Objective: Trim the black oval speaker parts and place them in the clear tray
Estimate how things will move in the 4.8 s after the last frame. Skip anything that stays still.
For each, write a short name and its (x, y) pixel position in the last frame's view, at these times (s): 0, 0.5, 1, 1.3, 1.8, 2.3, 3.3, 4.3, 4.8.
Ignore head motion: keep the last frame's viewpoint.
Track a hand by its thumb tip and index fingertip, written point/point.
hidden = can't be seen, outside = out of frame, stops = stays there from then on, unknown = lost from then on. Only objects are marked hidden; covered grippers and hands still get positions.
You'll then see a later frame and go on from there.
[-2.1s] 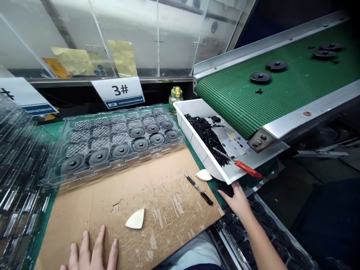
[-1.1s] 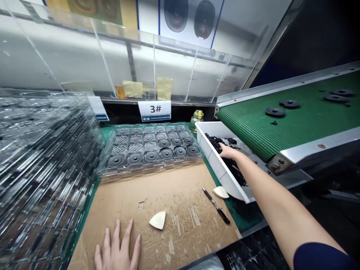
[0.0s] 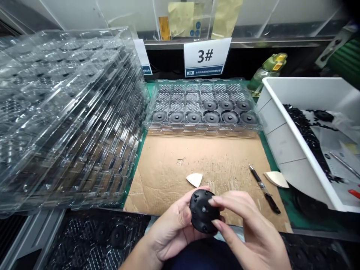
black oval speaker part: (204, 211) (208, 214) (206, 217) (207, 216) (207, 212) (209, 211) (188, 222) (179, 198) (205, 215)
white triangular sponge: (195, 179) (195, 179) (195, 179) (195, 179) (195, 179) (195, 179) (195, 179) (205, 198) (214, 214)
left hand: (191, 212)/(208, 190) (199, 220)/(208, 190) (202, 227)/(205, 194) (205, 229)/(205, 193) (207, 233)/(203, 190) (213, 236)/(204, 190) (176, 215)/(192, 197) (178, 213)/(183, 189) (199, 233)/(202, 191)
right hand: (217, 222)/(213, 200) (218, 224)/(213, 215) (216, 230)/(212, 221) (216, 229)/(214, 221) (237, 213)/(234, 209) (236, 214)/(232, 209) (197, 186)/(191, 188) (179, 216)/(164, 206) (222, 225)/(206, 213)

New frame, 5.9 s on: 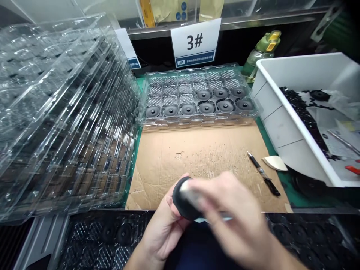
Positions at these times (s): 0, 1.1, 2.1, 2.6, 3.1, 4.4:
black oval speaker part: (188, 199) (189, 196) (200, 215) hidden hidden (194, 214)
white triangular sponge: (190, 194) (184, 209) (198, 199) (204, 193) (189, 174) hidden
left hand: (183, 201)/(186, 177) (187, 207)/(192, 183) (186, 213)/(201, 187) unknown
right hand: (204, 194)/(191, 184) (200, 207)/(182, 201) (222, 195)/(203, 188) (212, 199)/(188, 201) (210, 182)/(189, 181) (207, 197)/(182, 201)

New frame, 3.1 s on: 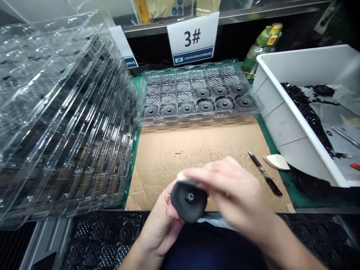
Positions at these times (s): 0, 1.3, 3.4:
black oval speaker part: hidden (191, 218) (187, 204)
white triangular sponge: (186, 178) hidden (202, 218)
right hand: (207, 185)/(185, 184) (203, 202)/(179, 205) (206, 212)/(187, 208)

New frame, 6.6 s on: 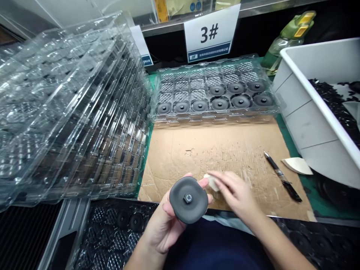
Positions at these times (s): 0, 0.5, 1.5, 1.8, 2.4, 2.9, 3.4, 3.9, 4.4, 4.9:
black oval speaker part: (188, 200) (200, 213) (198, 199) (197, 195) (216, 202) (213, 204) (135, 227) (109, 218) stops
white triangular sponge: (212, 182) (182, 198) (185, 191) (216, 174) (213, 172) stops
left hand: (169, 206)/(191, 177) (198, 214)/(209, 204) unknown
right hand: (214, 179)/(206, 175) (222, 210)/(193, 211) (211, 207)/(192, 200) (223, 173)/(216, 167) (236, 190)/(228, 187) (235, 222)/(224, 210) (193, 212)/(192, 214) (191, 207)/(190, 215) outside (304, 114)/(343, 31)

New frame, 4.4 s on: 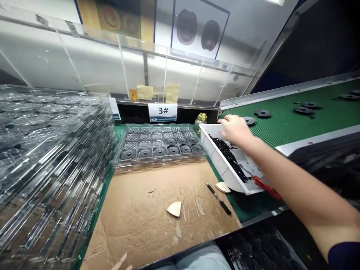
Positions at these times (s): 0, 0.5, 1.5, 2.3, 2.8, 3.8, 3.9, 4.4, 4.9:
white triangular sponge: (175, 209) (175, 209) (175, 209) (175, 209) (175, 209) (175, 209) (177, 211) (173, 218) (167, 229)
black oval speaker part: (247, 121) (213, 146) (170, 220) (168, 223) (166, 230) (156, 228) (153, 228) (155, 225) (167, 224)
right hand: (218, 131)/(217, 124) (207, 156)/(205, 131) (174, 234)/(172, 201) (170, 237)/(170, 208) (166, 247)/(166, 215) (176, 222)/(173, 207) (178, 218)/(174, 206) (172, 222)/(165, 222) (169, 222)/(158, 226)

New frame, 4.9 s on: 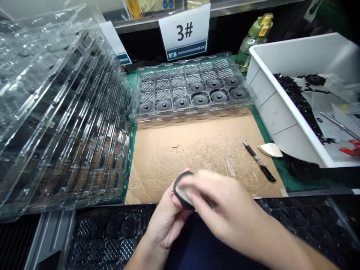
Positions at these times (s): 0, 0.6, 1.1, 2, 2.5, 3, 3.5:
white triangular sponge: (185, 194) (214, 200) (178, 190) (181, 193) (183, 194) (191, 183) (199, 172)
black oval speaker part: (185, 190) (198, 199) (203, 207) (180, 174) (180, 179) (174, 166) (177, 178)
left hand: (188, 190)/(189, 173) (195, 209)/(198, 177) (197, 208)/(207, 188) (169, 175)/(175, 161) (186, 180)/(181, 163) (170, 186)/(173, 165) (174, 186)/(170, 161)
right hand: (184, 196)/(171, 197) (214, 200)/(199, 198) (207, 178)/(189, 182) (196, 175)/(193, 174) (181, 184)/(168, 181) (177, 190)/(161, 184) (198, 186)/(185, 182)

